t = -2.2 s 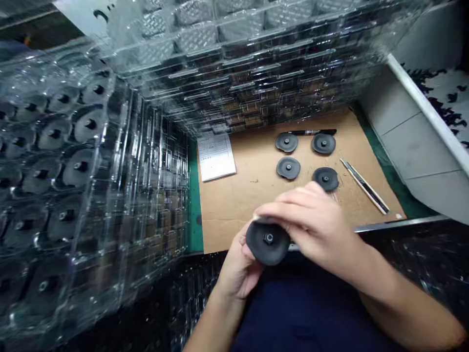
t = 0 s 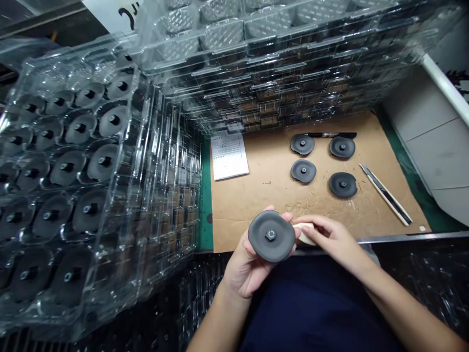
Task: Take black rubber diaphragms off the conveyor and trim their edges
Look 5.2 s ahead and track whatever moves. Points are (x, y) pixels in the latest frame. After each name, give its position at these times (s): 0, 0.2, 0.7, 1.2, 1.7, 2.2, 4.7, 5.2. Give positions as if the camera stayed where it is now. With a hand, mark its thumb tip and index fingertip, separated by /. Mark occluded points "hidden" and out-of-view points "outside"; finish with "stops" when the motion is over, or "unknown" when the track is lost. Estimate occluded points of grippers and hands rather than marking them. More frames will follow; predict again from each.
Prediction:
black rubber diaphragm: (271, 236) (270, 234) (263, 236) (264, 236) (264, 231) (257, 230) hidden (268, 255)
cream wedge-shaped sponge: (305, 233) (310, 231) (310, 248) (309, 244) (268, 233) (300, 225) (242, 265) (285, 207)
left hand: (252, 242)/(270, 212) (254, 242)/(267, 210) (264, 262)/(252, 214) (263, 262)/(253, 213) (269, 243)/(255, 209) (259, 244)/(248, 209) unknown
right hand: (302, 227)/(294, 223) (311, 226)/(301, 220) (316, 249)/(300, 237) (313, 240)/(298, 224) (284, 235)/(265, 231) (303, 220)/(294, 217) (272, 253)/(252, 248) (289, 203)/(278, 192)

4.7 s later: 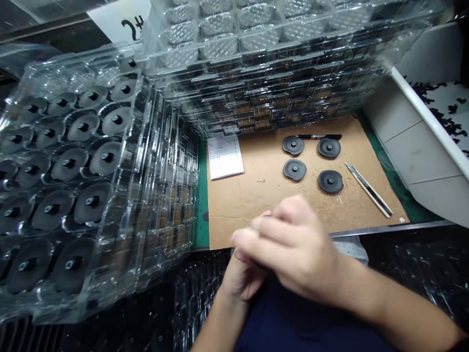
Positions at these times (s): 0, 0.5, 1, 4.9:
black rubber diaphragm: hidden (261, 236) (263, 228) outside
cream wedge-shaped sponge: (236, 238) (277, 194) (257, 198) (257, 198)
right hand: (263, 234)/(246, 232) (280, 196)/(271, 187) (301, 213)/(290, 203) (429, 92)/(437, 90)

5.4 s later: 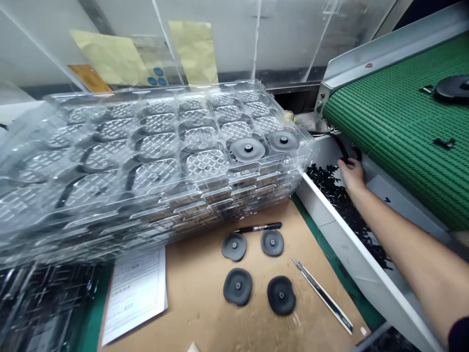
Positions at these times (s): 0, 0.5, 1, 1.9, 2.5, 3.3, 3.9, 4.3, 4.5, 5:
cream wedge-shaped sponge: (193, 348) (193, 348) (193, 348) outside outside outside outside hidden hidden hidden
right hand: (336, 160)/(339, 157) (331, 318)/(284, 332) unknown

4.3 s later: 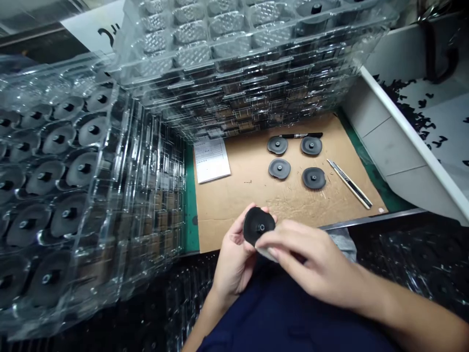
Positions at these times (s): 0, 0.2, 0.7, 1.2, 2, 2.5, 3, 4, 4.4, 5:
black rubber diaphragm: (259, 226) (264, 218) (257, 230) (251, 243) (231, 220) (245, 233) (254, 235) hidden hidden (239, 223)
cream wedge-shaped sponge: (266, 252) hidden hidden hidden (219, 239) (259, 223) (246, 208) (223, 230) (211, 242) (270, 204)
left hand: (267, 237)/(256, 206) (271, 239)/(265, 209) unknown
right hand: (267, 242)/(249, 241) (276, 237)/(256, 223) (266, 223)/(245, 223) (246, 220)/(227, 223) (231, 241)/(211, 232) (265, 233)/(247, 222) (261, 210)/(245, 210) (247, 230)/(229, 226) (237, 232)/(219, 228) (266, 208)/(258, 200)

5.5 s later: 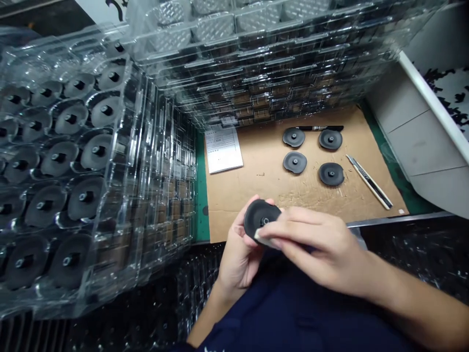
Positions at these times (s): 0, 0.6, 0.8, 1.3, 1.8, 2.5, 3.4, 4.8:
black rubber diaphragm: (262, 222) (271, 246) (274, 231) (264, 227) (265, 219) (283, 219) (282, 235) (268, 242)
cream wedge-shaped sponge: (265, 240) (254, 223) (285, 190) (294, 206) (305, 200) (295, 243) (268, 205) (264, 226)
left hand: (266, 226)/(259, 198) (267, 227)/(272, 211) (257, 233)/(274, 209) (242, 232)/(266, 204) (251, 229)/(261, 199) (294, 233)/(277, 199) (279, 246)/(283, 216) (256, 236)/(268, 212)
right hand: (278, 236)/(258, 231) (276, 218)/(256, 219) (291, 190)/(278, 187) (293, 204)/(290, 197) (303, 202)/(293, 192) (297, 241)/(276, 232) (291, 215)/(271, 211) (278, 229)/(256, 232)

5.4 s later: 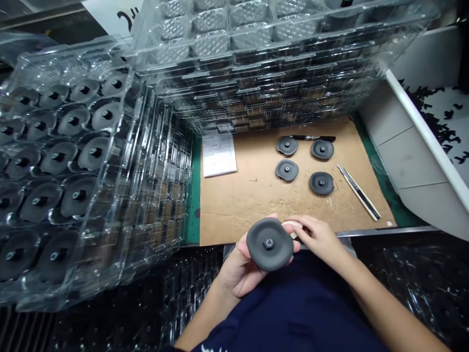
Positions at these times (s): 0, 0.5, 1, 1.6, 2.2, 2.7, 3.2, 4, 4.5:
black rubber diaphragm: (269, 244) hidden hidden (246, 218) (244, 223) (251, 230) (270, 231) (269, 228) (245, 201)
cream wedge-shaped sponge: (292, 229) (277, 220) (255, 207) (270, 205) (282, 202) hidden hidden hidden (253, 220)
right hand: (298, 224)/(288, 220) (276, 236)/(257, 233) (272, 215)/(256, 215) (248, 241)/(230, 228) (285, 206)/(274, 197) (284, 217)/(273, 210) (299, 238)/(285, 220) outside (382, 164)/(361, 145)

